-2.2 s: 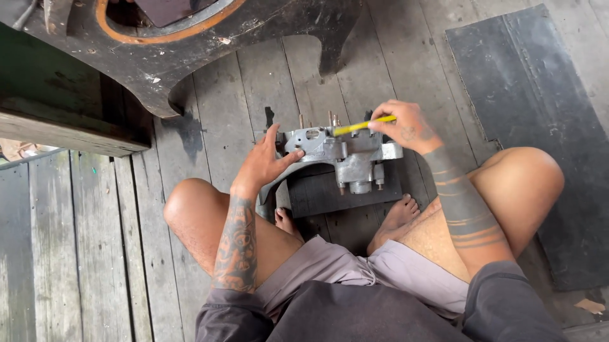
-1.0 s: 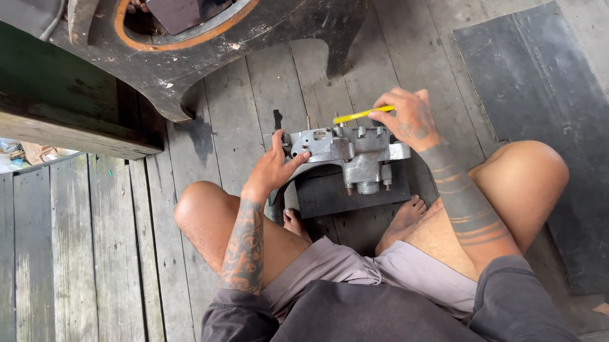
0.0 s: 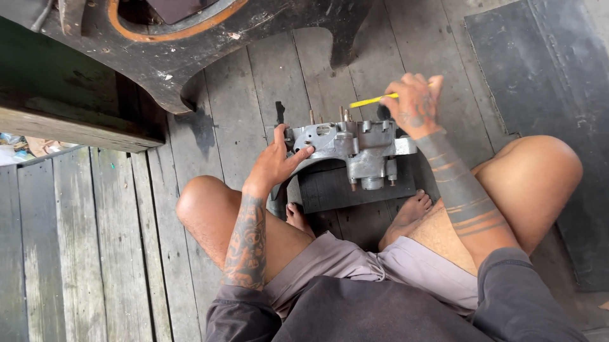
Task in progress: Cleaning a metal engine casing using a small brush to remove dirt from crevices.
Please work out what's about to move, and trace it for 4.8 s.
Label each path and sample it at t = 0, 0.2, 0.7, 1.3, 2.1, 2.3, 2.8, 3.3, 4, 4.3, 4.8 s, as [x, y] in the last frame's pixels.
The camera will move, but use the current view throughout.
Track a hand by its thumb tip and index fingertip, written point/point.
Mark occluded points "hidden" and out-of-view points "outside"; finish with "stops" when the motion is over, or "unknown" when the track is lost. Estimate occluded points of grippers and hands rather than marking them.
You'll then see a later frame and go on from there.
small yellow brush: [374, 100] [366, 106] [369, 112] [370, 113] [370, 113] [378, 108] [378, 108] [369, 110] [377, 120] [389, 125] [405, 126]
left hand: [312, 148]/[286, 129] [311, 148]/[285, 129] [244, 142]/[232, 130] [225, 243]/[247, 236] [235, 240]/[268, 241] [234, 243]/[266, 243] [227, 243]/[258, 240] [230, 241]/[255, 249] [223, 240]/[248, 256] [184, 227]/[204, 230] [310, 142]/[290, 112]
right hand: [377, 103]/[383, 100] [376, 104]/[381, 103] [376, 111]/[382, 107] [374, 109]/[380, 110] [378, 110]/[385, 107] [382, 111]/[387, 109] [383, 112]/[388, 108] [380, 109]/[386, 107] [391, 119]/[395, 118] [399, 124]/[403, 122] [409, 129]/[412, 127]

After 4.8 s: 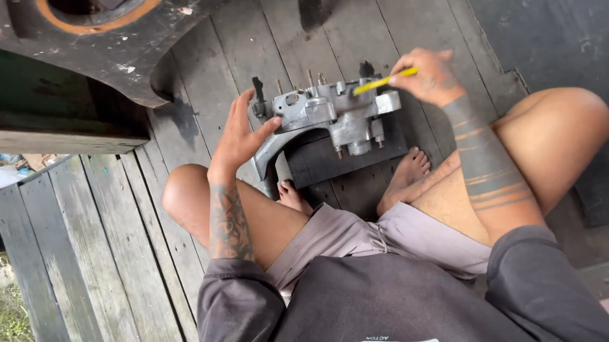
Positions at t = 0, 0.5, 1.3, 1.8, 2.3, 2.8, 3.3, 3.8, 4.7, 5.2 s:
small yellow brush: [384, 82] [371, 101] [386, 72] [372, 92] [384, 70] [376, 78] [378, 73] [373, 87] stops
left hand: [278, 120]/[254, 91] [298, 133]/[272, 99] stops
right hand: [389, 85]/[392, 81] [381, 99]/[378, 94] [388, 78]/[389, 72] [383, 87]/[380, 82] [389, 73]/[387, 68] [382, 78]/[380, 74] [387, 74]/[387, 72] [387, 89]/[386, 88] stops

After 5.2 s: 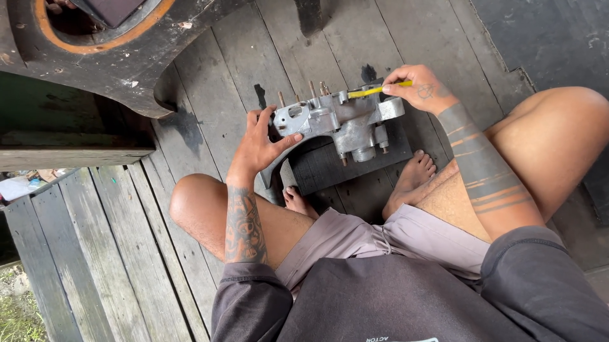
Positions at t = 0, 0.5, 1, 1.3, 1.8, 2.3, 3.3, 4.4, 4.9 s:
small yellow brush: [378, 90] [388, 81] [397, 87] [401, 85] [402, 81] [397, 82] [381, 88] [383, 105] [382, 95]
right hand: [385, 90]/[384, 87] [394, 84]/[394, 80] [403, 89]/[403, 85] [406, 87]/[406, 82] [414, 81]/[415, 78] [412, 81]/[414, 80] [386, 118]/[395, 96] [381, 126]/[392, 114] [382, 115]/[389, 105]

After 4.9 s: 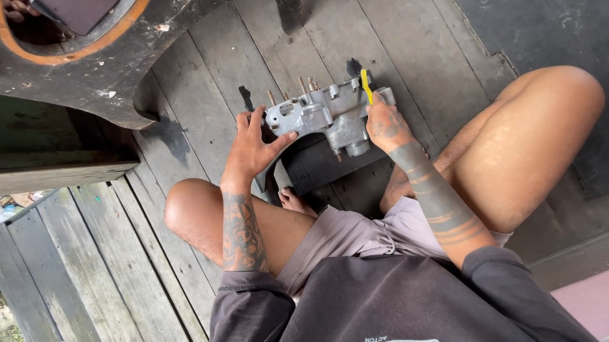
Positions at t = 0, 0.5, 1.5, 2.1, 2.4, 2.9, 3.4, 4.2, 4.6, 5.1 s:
small yellow brush: [367, 89] [366, 102] [354, 142] [355, 140] [346, 142] [348, 152] [350, 170] [344, 130] [362, 135] [376, 127]
right hand: [370, 109]/[375, 99] [374, 116]/[372, 105] [362, 152]/[384, 139] [376, 133]/[367, 133] [366, 136]/[358, 137] [364, 150]/[366, 156] [368, 164]/[360, 162] [360, 127]/[363, 132] [378, 133]/[377, 133] [393, 125]/[391, 124]

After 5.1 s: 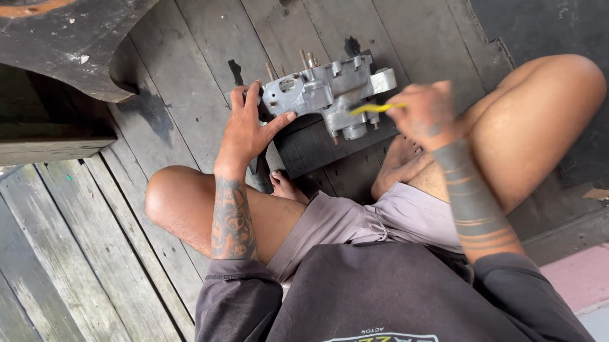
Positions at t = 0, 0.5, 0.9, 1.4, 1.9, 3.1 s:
small yellow brush: [377, 108] [402, 81] [378, 79] [372, 83] stops
right hand: [394, 107]/[393, 106] [421, 96]/[420, 95] [388, 99]/[388, 96] [380, 98]/[382, 103] [390, 96]/[390, 97] [378, 103]/[378, 102]

